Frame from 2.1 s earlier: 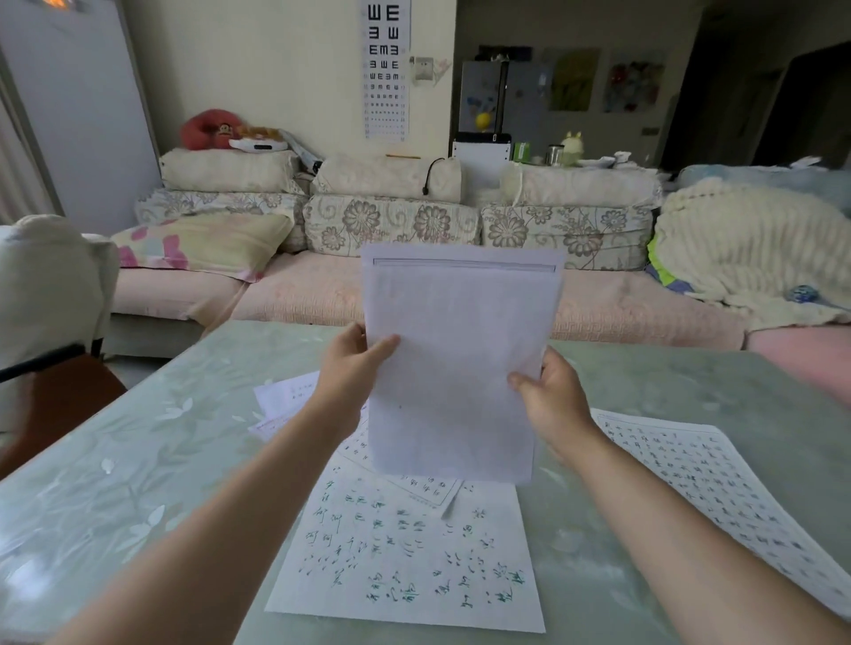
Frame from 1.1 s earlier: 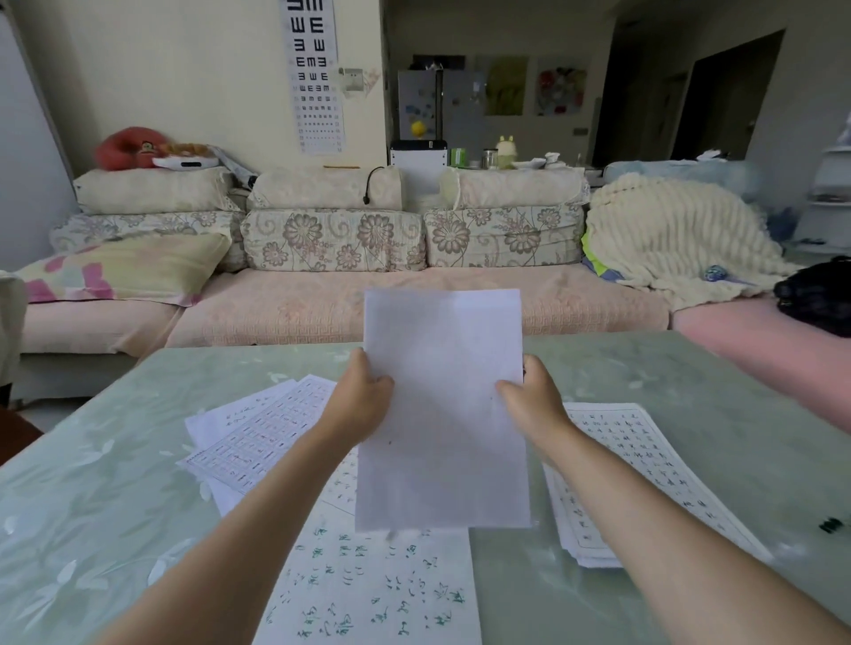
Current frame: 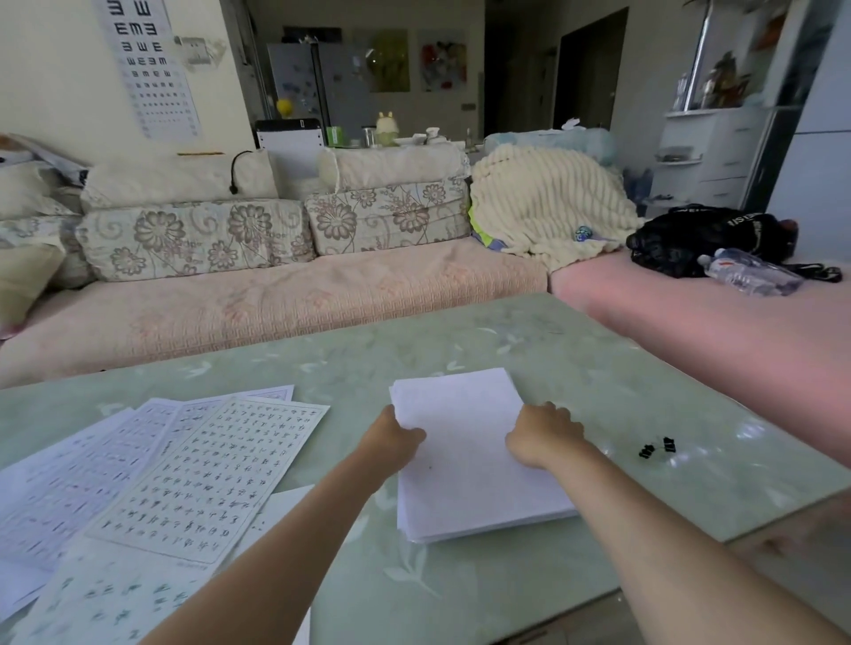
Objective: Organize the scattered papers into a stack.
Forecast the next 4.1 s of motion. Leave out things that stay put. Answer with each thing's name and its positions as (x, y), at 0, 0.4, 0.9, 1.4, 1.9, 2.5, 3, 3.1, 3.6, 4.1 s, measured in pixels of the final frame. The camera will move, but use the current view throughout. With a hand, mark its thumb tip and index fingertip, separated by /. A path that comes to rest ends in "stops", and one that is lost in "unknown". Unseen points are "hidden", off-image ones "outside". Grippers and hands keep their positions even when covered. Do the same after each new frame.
stack of calligraphy practice sheets: (219, 472) (219, 472) (207, 467) (207, 457) (261, 478) (290, 501) (221, 547) (218, 548) (283, 472) (240, 476)
bundle of blank white sheets: (468, 452) (497, 426) stops
sheet with green handwriting: (113, 592) (113, 592) (113, 592) (113, 592) (113, 592) (100, 625) outside outside hidden hidden
bluish printed worksheet: (219, 404) (219, 404) (219, 404) (219, 404) (219, 404) (219, 404) (219, 404) (219, 404) (175, 481) (207, 386)
left hand: (417, 430)/(402, 411) (300, 444)/(292, 415) (173, 529)/(147, 477) (154, 504)/(166, 502) (175, 493)/(188, 471) (120, 564)/(122, 508) (114, 471)/(126, 465) (121, 458)/(132, 458) (121, 485)/(114, 473) (170, 483)/(172, 467)
right hand: (520, 432)/(527, 422) (346, 427)/(345, 412) (182, 586)/(205, 486) (258, 464)/(240, 443) (306, 468)/(298, 458) (322, 440)/(310, 440) (246, 459)/(251, 457) (237, 463)/(249, 456) (317, 441)/(315, 445) (292, 444)/(287, 446)

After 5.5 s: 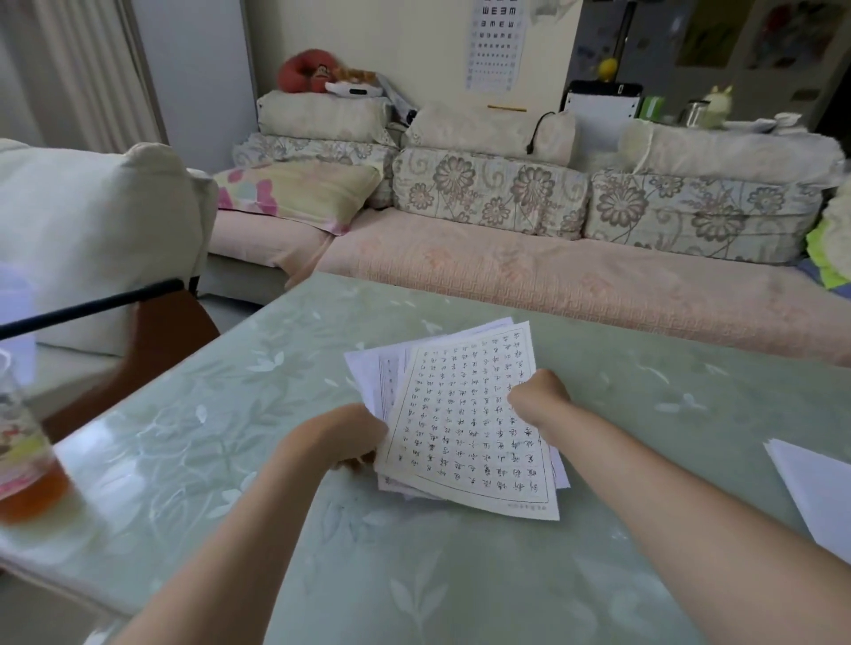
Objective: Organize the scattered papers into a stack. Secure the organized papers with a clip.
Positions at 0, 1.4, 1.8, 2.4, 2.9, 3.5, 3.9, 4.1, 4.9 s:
stack of calligraphy practice sheets: (465, 420) (434, 405) (521, 404) (689, 393) (820, 467) outside outside (840, 570) (689, 518)
bluish printed worksheet: (390, 386) (404, 504) (552, 549) hidden hidden hidden hidden hidden hidden
white sheet with sparse writing: (366, 370) (391, 307) (511, 267) hidden hidden hidden hidden hidden hidden
left hand: (367, 433)/(368, 450) (394, 400)/(345, 360) (469, 374)/(464, 358) (627, 346)/(609, 325) (691, 404)/(689, 392) outside/(816, 516) (847, 545)/(778, 494) (741, 513)/(689, 464) outside
right hand: (522, 396)/(530, 388) (464, 404)/(480, 387) (568, 398)/(573, 373) (753, 412)/(766, 385) outside outside outside outside outside

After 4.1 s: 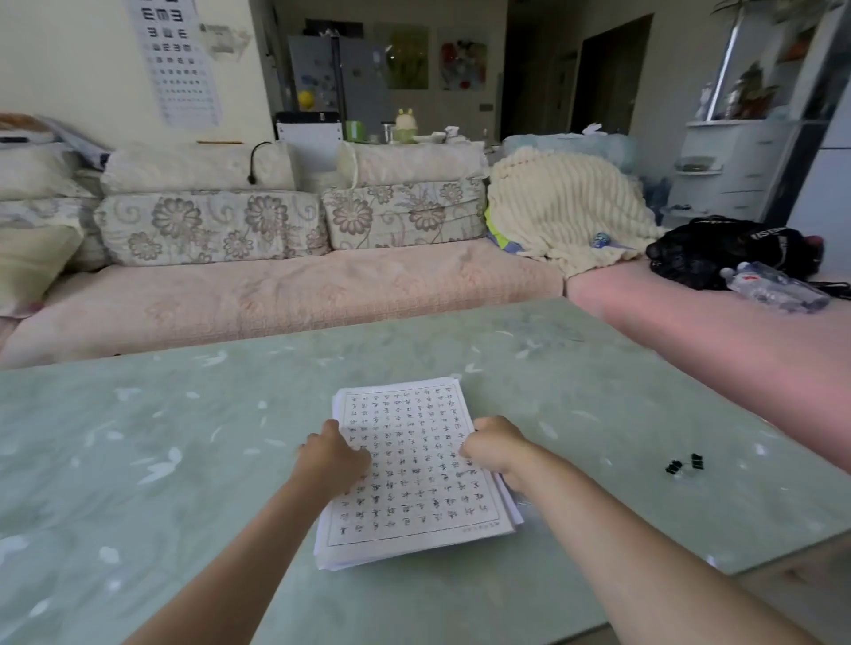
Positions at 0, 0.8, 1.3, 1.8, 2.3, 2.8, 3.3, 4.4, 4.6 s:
stack of calligraphy practice sheets: (412, 463) (322, 476) (322, 476) (322, 476) (322, 476) (322, 476) (322, 476) (332, 475) (333, 473)
small black binder clip: (674, 467) (674, 467) (642, 468) (611, 468) (509, 434) (244, 447) (151, 483) (147, 490) (147, 490)
small black binder clip: (697, 461) (697, 461) (646, 456) (603, 458) (556, 460) (295, 432) (178, 456) stops
left hand: (360, 453)/(336, 430) (483, 415)/(472, 398) (607, 460)/(603, 434) (596, 462)/(621, 443) (511, 437)/(518, 436) (254, 446)/(263, 448) (166, 477)/(181, 469) (290, 475)/(281, 452) (300, 479)/(281, 452)
right hand: (470, 451)/(455, 444) (558, 427)/(547, 414) (644, 463)/(624, 457) (620, 479)/(621, 441) (551, 468)/(544, 460) (301, 438)/(301, 436) (193, 464)/(194, 460) (380, 429)/(381, 435) (376, 432)/(390, 424)

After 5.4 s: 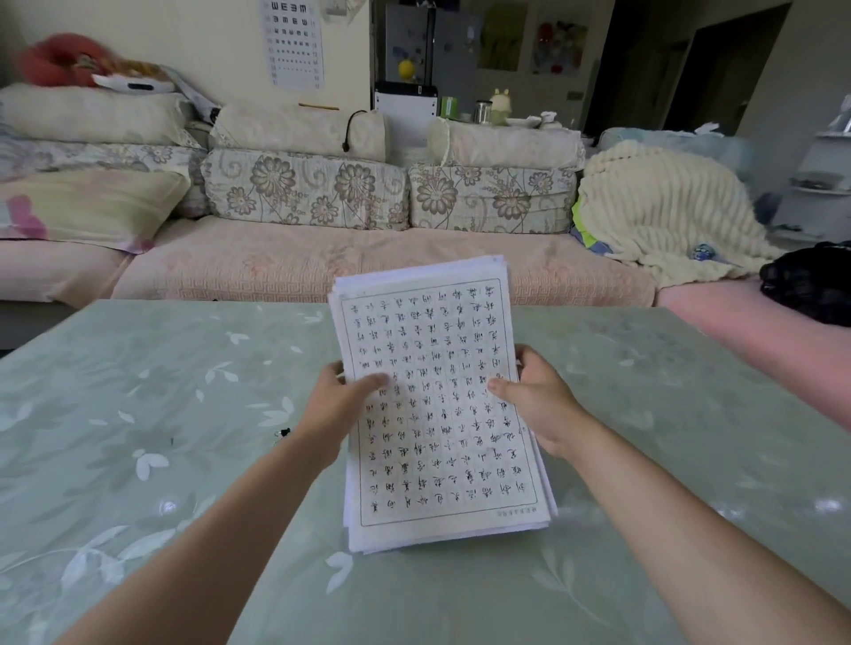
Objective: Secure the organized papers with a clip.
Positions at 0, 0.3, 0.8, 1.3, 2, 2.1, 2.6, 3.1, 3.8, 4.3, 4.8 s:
stack of calligraphy practice sheets: (436, 402) (434, 353) (451, 371) (451, 359) (481, 396) (473, 395) (476, 417) (476, 426) (468, 424) (467, 426) (469, 364)
left hand: (385, 377)/(361, 368) (377, 343)/(361, 317) (402, 350)/(375, 312) (407, 318)/(384, 269) (370, 367)/(355, 347) (375, 354)/(348, 320) (377, 320)/(353, 321) (345, 338)/(335, 312) (556, 384)/(537, 328) (507, 350)/(520, 335) (417, 325)/(397, 286)
right hand: (489, 384)/(489, 356) (500, 349)/(506, 320) (503, 354)/(516, 321) (539, 299)/(613, 219) (560, 373)/(553, 349) (559, 380)/(554, 352) (562, 399)/(566, 363) (564, 415)/(558, 379) (562, 408)/(546, 377) (556, 401)/(563, 372) (535, 368)/(533, 326)

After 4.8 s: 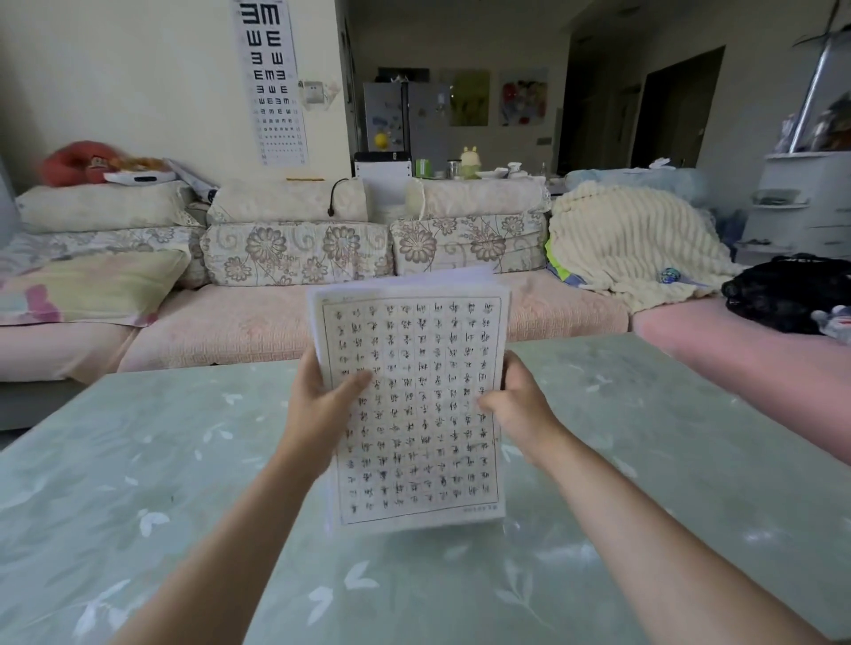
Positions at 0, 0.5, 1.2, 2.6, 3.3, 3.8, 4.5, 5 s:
stack of calligraphy practice sheets: (416, 406) (409, 432) (410, 434) (415, 436) (408, 438) (382, 425) (395, 448) (397, 439)
left hand: (370, 377)/(352, 346) (360, 404)/(338, 368) (335, 313)/(320, 294) (348, 353)/(353, 328) (355, 427)/(347, 397) (355, 386)/(355, 362) (303, 417)/(297, 398) (313, 422)/(308, 405)
right hand: (479, 404)/(475, 367) (461, 423)/(463, 384) (457, 405)/(458, 367) (460, 401)/(461, 375) (452, 428)/(461, 387) (466, 371)/(521, 298) (472, 407)/(471, 388) (474, 433)/(475, 394)

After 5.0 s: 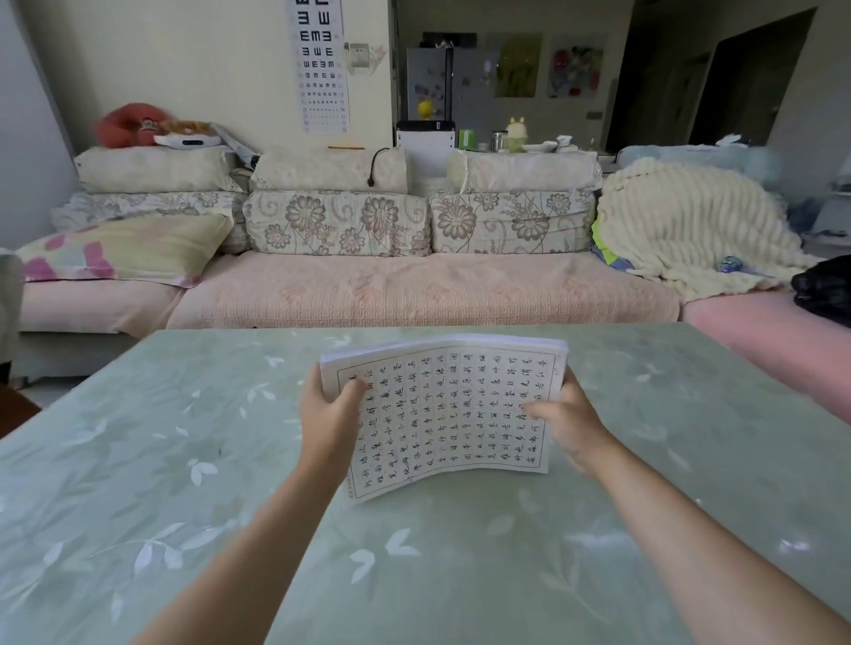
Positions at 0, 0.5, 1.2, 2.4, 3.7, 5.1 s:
stack of calligraphy practice sheets: (445, 412) (444, 419) (447, 422) (431, 423) (440, 419) (448, 421)
left hand: (363, 387)/(359, 370) (347, 383)/(341, 360) (445, 372)/(442, 355) (311, 369)/(323, 360) (439, 519)/(447, 499) (483, 363)/(491, 341)
right hand: (523, 413)/(526, 373) (530, 408)/(523, 377) (534, 411)/(522, 380) (424, 375)/(406, 375) (413, 367)/(398, 356) (517, 371)/(524, 356)

